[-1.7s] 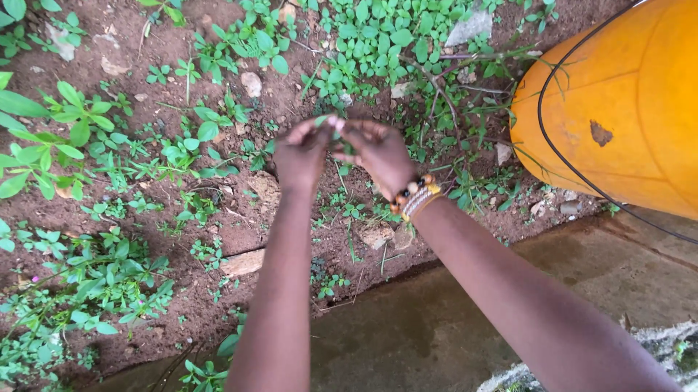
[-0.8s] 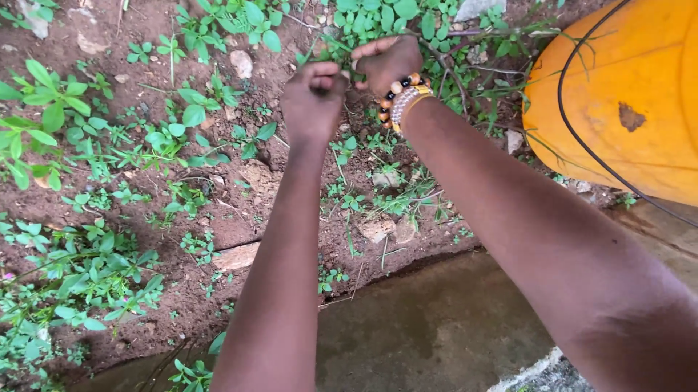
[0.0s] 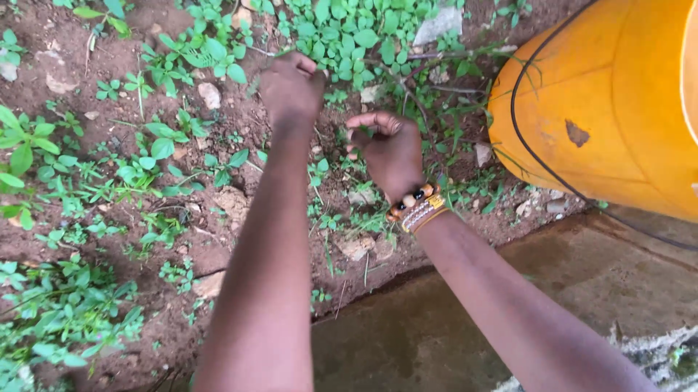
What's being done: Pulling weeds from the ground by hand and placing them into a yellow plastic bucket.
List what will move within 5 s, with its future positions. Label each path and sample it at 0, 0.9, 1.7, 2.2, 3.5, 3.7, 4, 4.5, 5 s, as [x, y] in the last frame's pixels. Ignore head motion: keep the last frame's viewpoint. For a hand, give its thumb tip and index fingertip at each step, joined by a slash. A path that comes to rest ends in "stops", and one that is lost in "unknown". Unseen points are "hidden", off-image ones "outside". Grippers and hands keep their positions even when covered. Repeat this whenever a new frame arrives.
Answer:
bunch of small leafy weeds: [363, 133] [332, 95] outside hidden hidden hidden hidden hidden hidden
left hand: [322, 75]/[313, 70] [318, 104]/[321, 92] unknown
right hand: [353, 130]/[350, 122] [363, 105]/[357, 96] unknown

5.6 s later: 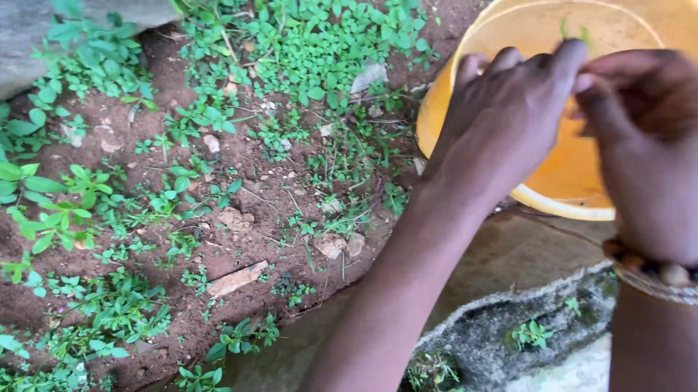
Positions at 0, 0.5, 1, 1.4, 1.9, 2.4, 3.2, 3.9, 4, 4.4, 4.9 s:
small tuft of grassy weeds: [340, 224] [345, 220] [348, 217] [358, 220] [345, 228] [351, 228] [614, 107] hidden hidden hidden hidden
thin grass weed: hidden hidden hidden hidden hidden hidden hidden hidden hidden [352, 230] [371, 185]
left hand: [559, 83]/[585, 36] [431, 115]/[443, 91] [346, 226]/[350, 223] [359, 226]/[349, 228] [351, 236]/[347, 239] [340, 227]/[338, 227] [594, 87]/[586, 58] [339, 219]/[336, 218] [338, 221]/[340, 223] [337, 227]/[333, 228] [315, 231]/[306, 227]
right hand: [592, 78]/[592, 77] [499, 135]/[505, 110] [355, 232]/[359, 205] [382, 221]/[384, 221] [355, 216]/[356, 216] [358, 232]/[359, 237] [595, 107]/[617, 96] [364, 215]/[353, 209] [363, 213]/[358, 208] [353, 230]/[357, 220] [367, 207]/[366, 203]

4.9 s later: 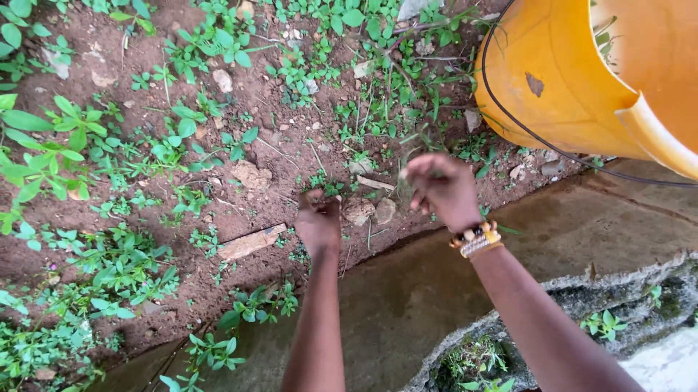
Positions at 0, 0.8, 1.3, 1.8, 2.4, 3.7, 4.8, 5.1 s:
thin grass weed: [414, 152] [444, 98] hidden hidden hidden hidden hidden hidden
small green weed sprig: [320, 182] [320, 182] [333, 158] hidden hidden hidden hidden hidden
bunch of narrow-leaved weeds: [452, 153] [452, 153] [452, 153] [452, 153] [452, 153] [452, 153] [452, 153] [437, 135]
left hand: [332, 200]/[320, 194] [326, 201]/[323, 195] [328, 163]/[329, 159] [427, 128]/[433, 115] unknown
right hand: [406, 181]/[405, 176] outside/[475, 14] [427, 119]/[416, 91] [460, 156]/[461, 113] unknown

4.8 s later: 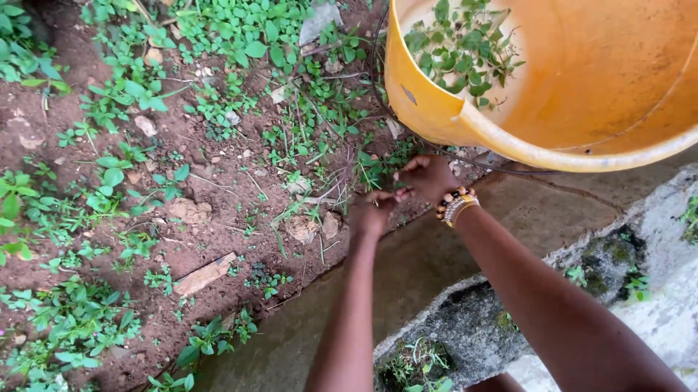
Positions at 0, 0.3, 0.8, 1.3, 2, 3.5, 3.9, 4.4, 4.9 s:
bunch of narrow-leaved weeds: [371, 170] [374, 164] [385, 167] [397, 150] [388, 142] outside hidden hidden hidden
left hand: [395, 198]/[389, 199] [378, 169]/[372, 170] [389, 175]/[378, 168] [390, 158]/[390, 156] [393, 152]/[390, 145] [547, 93]/[549, 72] [593, 41]/outside [414, 192]/[416, 190] [423, 163]/[415, 169]
right hand: [398, 177]/[403, 179] [393, 162]/[393, 156] [405, 158]/[400, 158] [410, 136]/[410, 154] [409, 160]/[407, 174] [597, 40]/[607, 5] [678, 24]/outside [438, 189]/[447, 168] [453, 167]/[459, 158]

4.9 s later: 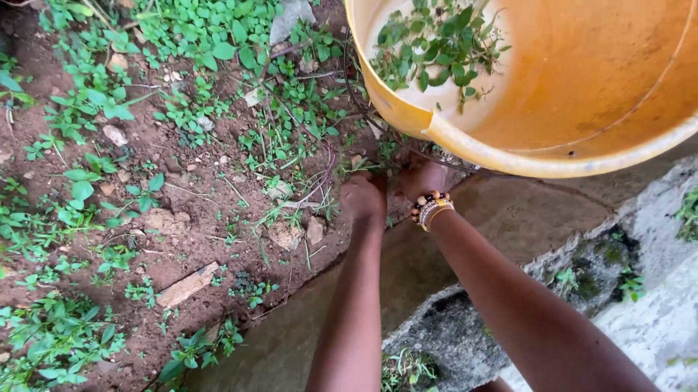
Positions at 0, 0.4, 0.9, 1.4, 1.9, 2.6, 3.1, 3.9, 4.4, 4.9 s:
broad-leaved weed sprig: [381, 162] [378, 158] [374, 168] [451, 121] hidden hidden hidden hidden hidden hidden
handful of green leafy weeds: hidden hidden hidden hidden hidden [280, 172] [280, 177] [299, 171] [303, 206] [308, 160]
left hand: [374, 169]/[369, 176] [372, 172]/[366, 178] [361, 191]/[358, 200] [368, 181]/[368, 179] [314, 104]/[303, 115] [289, 198]/[286, 196] [288, 188]/[270, 184] [284, 193]/[280, 187] [254, 148]/[244, 147] [276, 173]/[278, 174]
right hand: [404, 169]/[409, 158] [369, 142]/[394, 133] [371, 174]/[372, 176] [442, 154]/[429, 132] [414, 100]/[426, 85] [296, 192]/[294, 169] [311, 202]/[310, 201] [301, 167]/[292, 163] [294, 213]/[288, 209] [303, 158]/[297, 155]

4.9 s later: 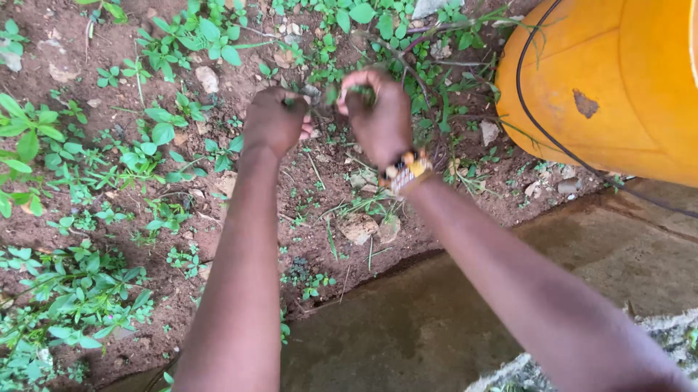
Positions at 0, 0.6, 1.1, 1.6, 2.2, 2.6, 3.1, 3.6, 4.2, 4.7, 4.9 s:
handful of green leafy weeds: [358, 96] [337, 73] [380, 49] [325, 70] [301, 135] hidden hidden hidden hidden hidden hidden
left hand: [304, 101]/[306, 104] [324, 90]/[328, 90] [309, 136]/[269, 125] [298, 82]/[295, 81] [307, 143]/[305, 130] unknown
right hand: [349, 91]/[344, 84] [343, 68]/[342, 59] [378, 46]/[366, 46] [340, 71]/[330, 71] [339, 128]/[325, 116] unknown

